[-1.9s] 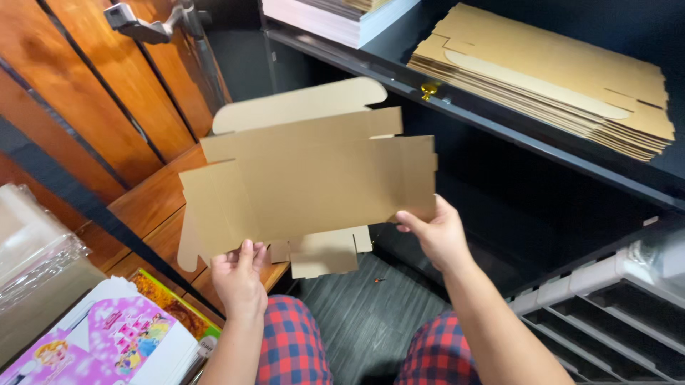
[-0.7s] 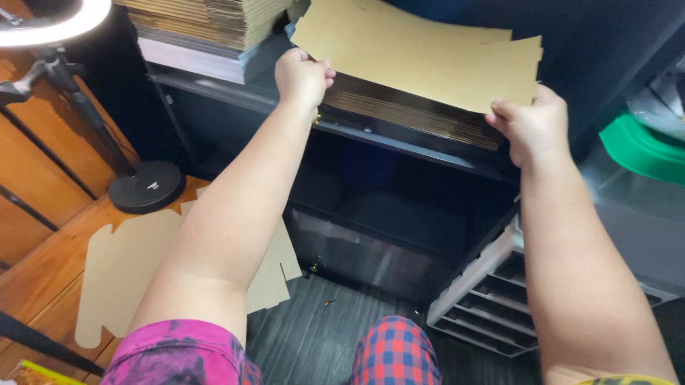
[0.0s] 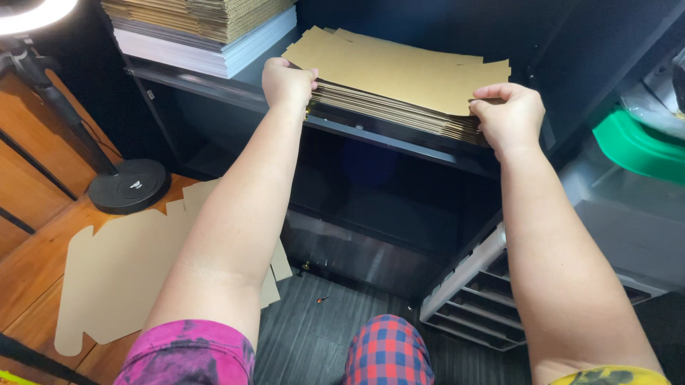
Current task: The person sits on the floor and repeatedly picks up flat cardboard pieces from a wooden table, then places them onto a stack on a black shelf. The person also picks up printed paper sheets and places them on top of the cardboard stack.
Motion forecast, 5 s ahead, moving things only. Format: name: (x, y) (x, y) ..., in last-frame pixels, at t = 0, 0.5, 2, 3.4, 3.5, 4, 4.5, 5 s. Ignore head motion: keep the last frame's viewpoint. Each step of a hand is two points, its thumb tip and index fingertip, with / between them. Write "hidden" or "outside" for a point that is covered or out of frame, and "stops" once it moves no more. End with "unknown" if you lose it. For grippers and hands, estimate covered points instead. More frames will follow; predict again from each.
flat brown cardboard box blank: (398, 68) (399, 73) (399, 90) hidden hidden hidden hidden hidden
flat brown cardboard box blank: (137, 262) (137, 262) (137, 262) (154, 265) stops
left hand: (316, 75)/(303, 72) (315, 81)/(317, 74) (246, 198)/(231, 190) (269, 320)/(251, 277) (268, 320)/(252, 277) (270, 321)/(252, 277) (273, 321)/(254, 278) (270, 309)/(257, 281)
right hand: (474, 110)/(473, 102) (475, 117)/(476, 113) (373, 183)/(385, 159) (288, 294)/(287, 267) (288, 295)/(287, 267) (290, 294)/(288, 266) (290, 295)/(289, 266) (278, 302)/(280, 290)

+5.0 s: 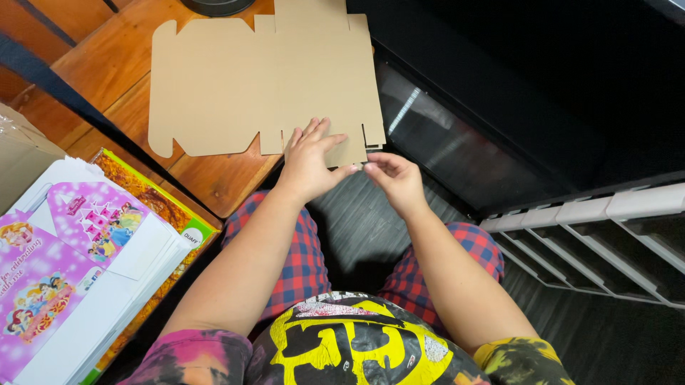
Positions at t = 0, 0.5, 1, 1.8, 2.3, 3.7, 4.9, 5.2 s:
flat brown cardboard box blank: (270, 86) (268, 85) (269, 86) (269, 85) (264, 77) (266, 107) (277, 96) (279, 94)
left hand: (357, 177)/(347, 142) (358, 175)/(346, 141) (360, 174)/(346, 140) (358, 158)/(353, 153) (262, 129)/(266, 135) (185, 134)/(216, 113) (243, 136)/(211, 136) (246, 150)/(226, 128)
right hand: (364, 172)/(368, 160) (361, 167)/(362, 154) (364, 164)/(362, 154) (357, 165)/(361, 155) (367, 149)/(373, 136) (343, 123)/(336, 97) (341, 133)/(353, 119) (351, 133)/(376, 108)

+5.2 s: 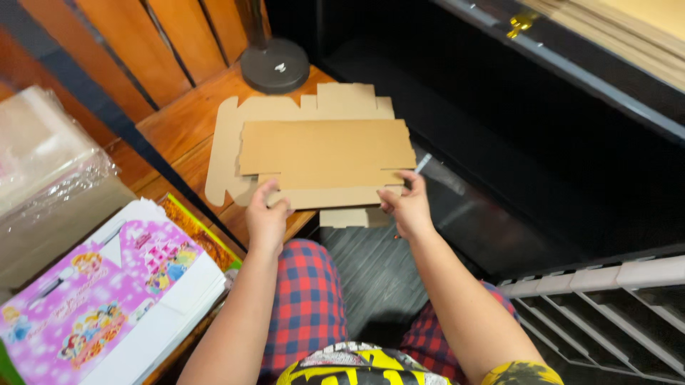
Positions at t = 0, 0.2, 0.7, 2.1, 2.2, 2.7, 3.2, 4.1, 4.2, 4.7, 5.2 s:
flat brown cardboard box blank: (324, 158) (327, 158) (357, 123) outside outside outside outside outside outside hidden hidden
flat brown cardboard box blank: (305, 109) (305, 109) (305, 109) (305, 109) (305, 109) (305, 109) (305, 109) (305, 109) (305, 109) (305, 109) (366, 159)
left hand: (289, 201)/(273, 182) (290, 205)/(275, 182) (294, 212)/(279, 180) outside outside outside outside (424, 124)/(417, 105) (395, 157)/(389, 138) (381, 237)/(374, 199) (381, 239)/(372, 200)
right hand: (379, 192)/(400, 173) (380, 196)/(390, 170) (435, 196)/(439, 163) outside outside outside outside (538, 152)/(550, 137) (498, 168)/(504, 156) (408, 215)/(411, 206) (397, 221)/(404, 198)

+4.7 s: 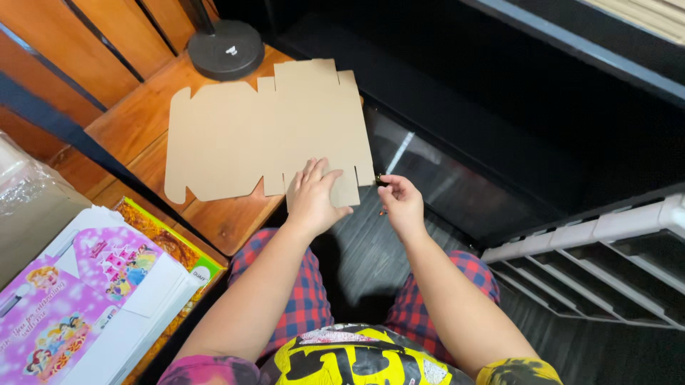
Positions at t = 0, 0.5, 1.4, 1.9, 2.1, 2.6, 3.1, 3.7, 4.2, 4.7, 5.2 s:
flat brown cardboard box blank: (268, 139) (274, 139) (265, 140) (255, 143) (254, 143) (234, 144) (234, 158) (294, 147) (286, 154) (287, 136) (412, 39)
left hand: (351, 217)/(342, 179) (352, 219)/(340, 180) (358, 217)/(340, 177) (352, 208)/(343, 176) (346, 203)/(345, 174) (257, 191)/(254, 174) (236, 217)/(236, 211) (259, 189)/(257, 192) (239, 195)/(232, 197) (235, 198)/(226, 192) (274, 156)/(281, 145)
right hand: (378, 192)/(380, 182) (369, 199)/(375, 175) (376, 192)/(377, 168) (378, 186)/(377, 162) (379, 186)/(379, 162) (331, 173)/(333, 156) (285, 160)/(284, 152) (295, 177)/(302, 166) (365, 162)/(375, 161) (371, 160)/(384, 147) (553, 137)/(565, 113)

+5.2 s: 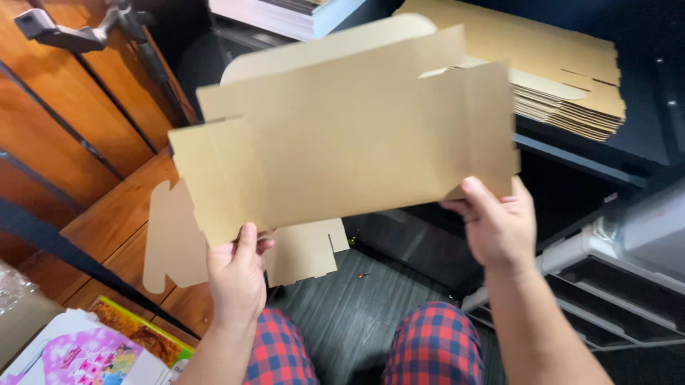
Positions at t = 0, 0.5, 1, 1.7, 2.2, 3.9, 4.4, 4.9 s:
flat brown cardboard box blank: (348, 139) (560, 29) (543, 6) (521, 40) (515, 42) (420, 73) stops
left hand: (251, 231)/(256, 220) (381, 55)/(372, 63) (403, 15)/(396, 10) (407, 40)/(391, 35) (404, 41)/(376, 19) (324, 292)/(309, 253) (323, 292)/(309, 254) (329, 291)/(309, 249)
right hand: (468, 189)/(472, 171) (643, 103)/(657, 89) (602, 77)/(618, 72) (588, 91)/(610, 69) (582, 99)/(619, 75) unknown

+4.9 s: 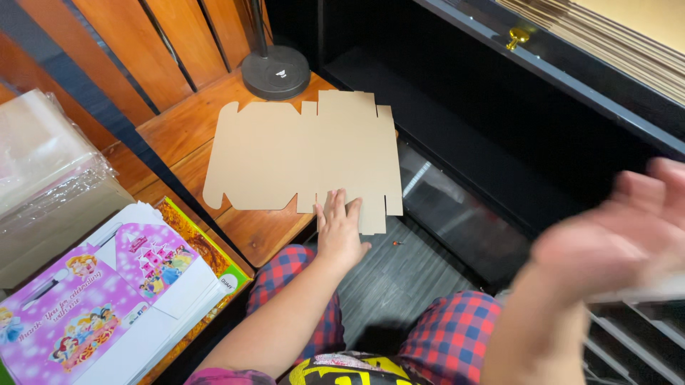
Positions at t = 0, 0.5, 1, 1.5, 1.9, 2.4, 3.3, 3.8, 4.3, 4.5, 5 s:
flat brown cardboard box blank: (306, 158) (307, 159) (328, 161) (349, 160) (318, 165) (318, 169) (343, 198) (358, 197) (331, 151) (348, 137) (573, 53)
left hand: (370, 253)/(359, 206) (312, 212)/(286, 187) (305, 203)/(282, 184) (301, 191)/(295, 185) (245, 167)/(272, 171) (288, 177)/(276, 172) (297, 173)/(289, 169) (296, 171)/(286, 167) (265, 170)/(257, 171) (268, 172)/(255, 168) (381, 126)/(343, 112)

